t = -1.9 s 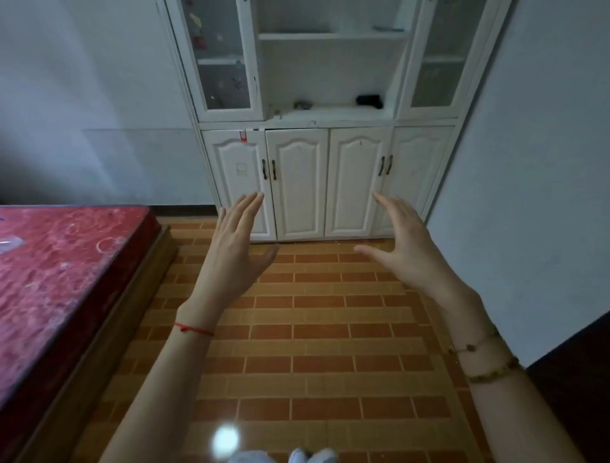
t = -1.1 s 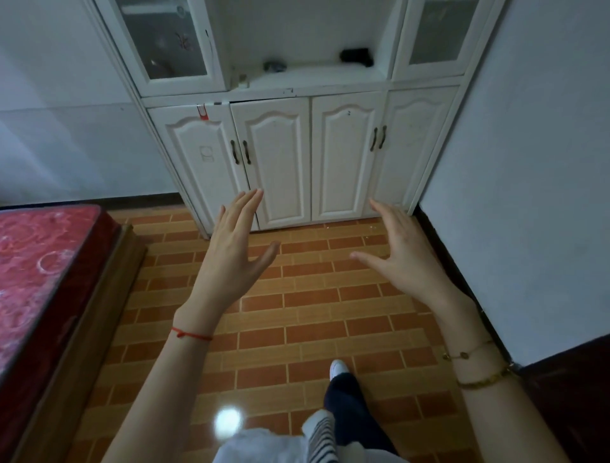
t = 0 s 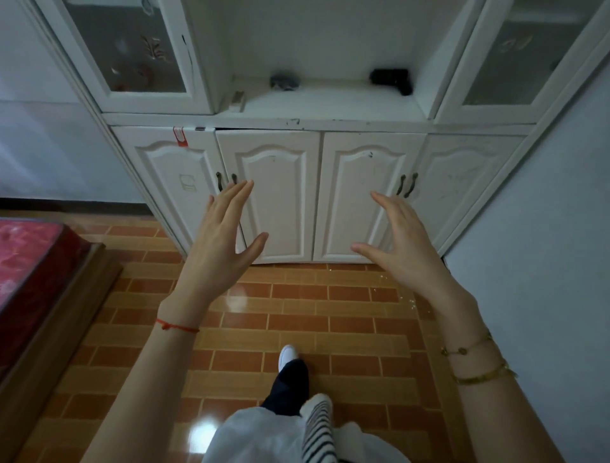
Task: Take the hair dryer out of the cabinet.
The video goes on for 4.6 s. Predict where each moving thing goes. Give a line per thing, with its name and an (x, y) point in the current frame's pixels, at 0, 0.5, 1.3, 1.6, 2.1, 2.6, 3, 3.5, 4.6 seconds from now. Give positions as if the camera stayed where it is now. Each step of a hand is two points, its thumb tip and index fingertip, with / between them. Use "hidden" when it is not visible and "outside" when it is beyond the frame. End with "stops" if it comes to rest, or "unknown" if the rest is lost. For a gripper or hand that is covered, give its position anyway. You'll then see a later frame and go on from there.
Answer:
left hand: (263, 232)/(247, 180) (261, 140)/(249, 101) (314, 101)/(310, 73) (338, 89)/(334, 63) (352, 80)/(348, 56) (352, 76)/(349, 55) (355, 73)/(352, 53) stops
right hand: (352, 242)/(375, 189) (325, 147)/(343, 112) (352, 108)/(368, 84) (372, 92)/(386, 70) (385, 80)/(396, 61) (388, 75)/(400, 63) (395, 74)/(406, 66) (395, 82)/(406, 77) (400, 85)/(403, 87)

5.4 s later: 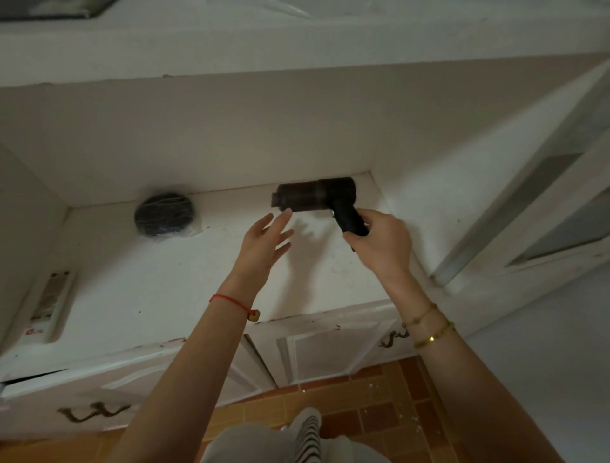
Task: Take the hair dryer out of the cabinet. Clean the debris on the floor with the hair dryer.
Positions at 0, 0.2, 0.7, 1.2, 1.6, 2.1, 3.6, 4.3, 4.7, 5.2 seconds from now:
black hair dryer: (326, 195) (316, 203) (309, 224) (345, 255) (394, 301) (468, 359) outside (493, 441) (412, 422) (352, 400)
left hand: (290, 215)/(276, 216) (284, 210)/(283, 213) (268, 228)/(269, 227) (294, 247)/(301, 244) (344, 280)/(352, 279) (418, 328)/(421, 321) outside/(524, 458) (450, 418)/(448, 414) (358, 413)/(351, 409) (314, 418)/(310, 402)
right hand: (350, 231)/(350, 220) (342, 243)/(345, 221) (328, 266)/(341, 248) (348, 286)/(331, 287) (387, 329)/(380, 334) (460, 380)/(453, 395) outside (498, 460)/outside (408, 427)/(402, 432) (346, 407)/(349, 405)

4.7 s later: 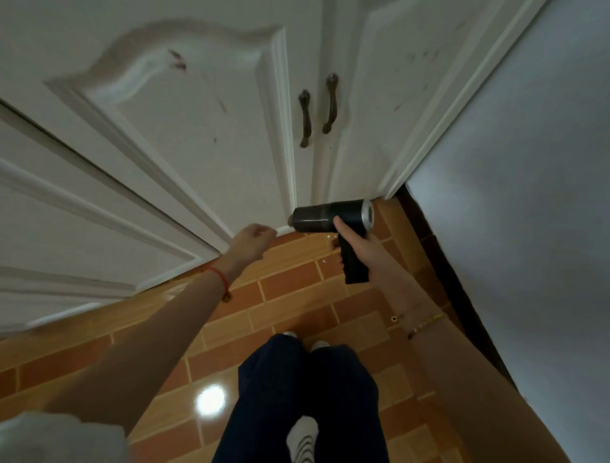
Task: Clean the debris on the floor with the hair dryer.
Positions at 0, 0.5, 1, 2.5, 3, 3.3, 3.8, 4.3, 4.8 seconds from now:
black hair dryer: (340, 218) (297, 244) (263, 248) (342, 235) (340, 244) (334, 255) (352, 259) (376, 261) (376, 251)
left hand: (275, 228)/(271, 231) (260, 271)/(255, 258) (257, 272)/(245, 260) (314, 266)/(306, 242) (317, 273)/(308, 246) (317, 274)/(308, 247) (319, 273)/(313, 246) (343, 285)/(345, 257) (348, 277)/(347, 250)
right hand: (332, 220)/(329, 233) (290, 251)/(294, 249) (260, 257)/(267, 255) (335, 241)/(343, 238) (335, 250)/(338, 251) (329, 262)/(334, 261) (344, 264)/(353, 259) (367, 265)/(374, 265) (367, 254)/(376, 250)

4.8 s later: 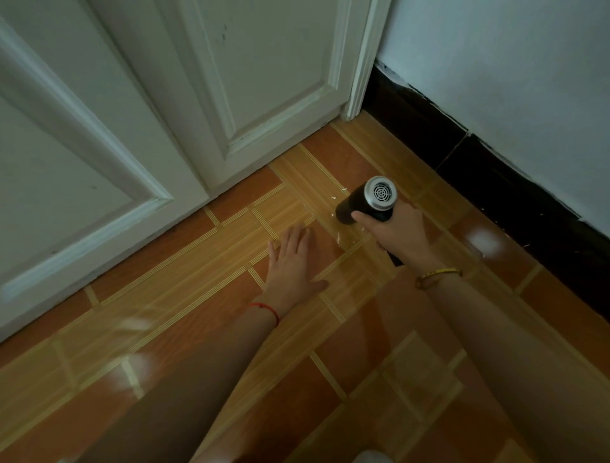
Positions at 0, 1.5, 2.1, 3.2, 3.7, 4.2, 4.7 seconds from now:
black hair dryer: (370, 201) (404, 211) (425, 229) (458, 222) (533, 262) (496, 275) (389, 229)
left hand: (328, 282)/(308, 225) (342, 303)/(307, 233) (364, 292)/(345, 230) (409, 284)/(396, 224) (427, 303)/(421, 238) (415, 304)/(402, 243) (353, 282)/(318, 228)
right hand: (353, 214)/(369, 202) (389, 228)/(401, 220) (410, 244)/(423, 223) (441, 233)/(459, 217) (513, 270)/(535, 259) (478, 289)/(494, 266) (374, 243)/(385, 228)

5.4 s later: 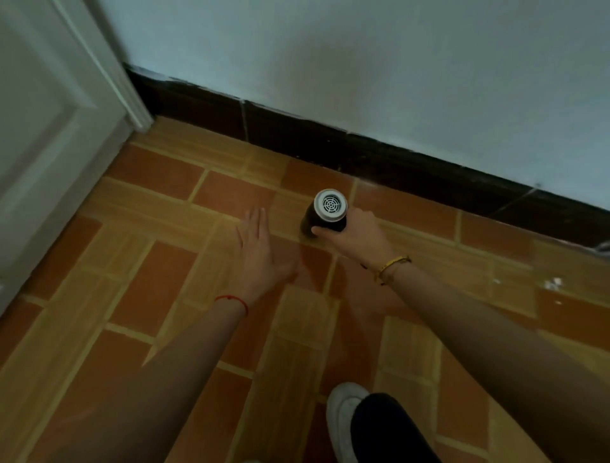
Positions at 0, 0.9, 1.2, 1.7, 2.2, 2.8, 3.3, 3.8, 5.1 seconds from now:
black hair dryer: (325, 213) (564, 300) (565, 286) (560, 294) outside outside outside outside (607, 304)
left hand: (299, 260)/(260, 209) (450, 314)/(445, 247) (456, 312)/(454, 247) (479, 323)/(483, 259) (516, 328)/(526, 263) (522, 320)/(523, 254) (517, 330)/(521, 271) (547, 383)/(563, 318) (491, 324)/(490, 262)
right hand: (312, 229)/(325, 207) (539, 300)/(552, 308) (544, 289)/(557, 293) (542, 304)/(552, 300) (605, 310)/outside outside outside outside (588, 303)/(600, 305)

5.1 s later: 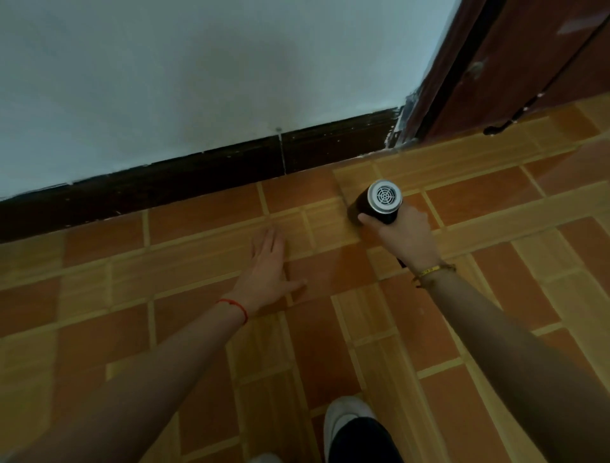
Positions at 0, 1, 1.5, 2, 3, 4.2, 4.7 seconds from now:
black hair dryer: (377, 203) (379, 151) (323, 167) (252, 201) (86, 246) outside outside
left hand: (309, 278)/(281, 223) (300, 265)/(273, 217) (273, 268)/(242, 223) (204, 297)/(154, 252) (81, 409)/outside outside outside
right hand: (359, 214)/(380, 205) (366, 167)/(392, 146) (315, 179)/(338, 158) (259, 213)/(263, 178) (100, 255)/(97, 223) outside outside

